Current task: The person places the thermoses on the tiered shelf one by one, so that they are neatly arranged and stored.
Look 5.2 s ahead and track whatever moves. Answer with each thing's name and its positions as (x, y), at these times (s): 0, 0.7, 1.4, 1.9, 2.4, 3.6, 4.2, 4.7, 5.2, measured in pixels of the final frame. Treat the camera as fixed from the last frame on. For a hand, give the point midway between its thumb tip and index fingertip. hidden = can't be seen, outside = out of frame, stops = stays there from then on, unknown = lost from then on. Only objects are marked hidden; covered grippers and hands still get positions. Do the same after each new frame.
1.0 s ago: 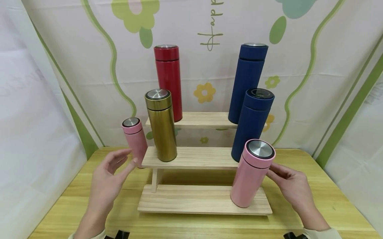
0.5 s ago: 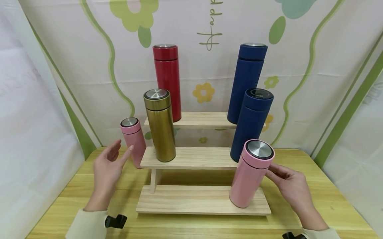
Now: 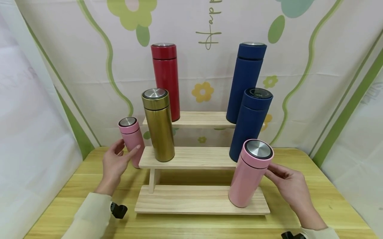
pink thermos with silver top: (133, 141) (133, 141) (133, 141) (133, 141) (133, 141) (128, 148) (124, 154) (121, 158) (118, 161)
left hand: (129, 143) (135, 144) (137, 147) (136, 147) (138, 147) (133, 153) (129, 158) (126, 164) (123, 167)

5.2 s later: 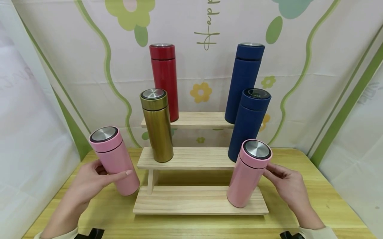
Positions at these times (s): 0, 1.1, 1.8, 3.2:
pink thermos with silver top: (116, 161) (130, 167) (148, 169) (155, 173)
left hand: (121, 168) (137, 174) (154, 179) (160, 182)

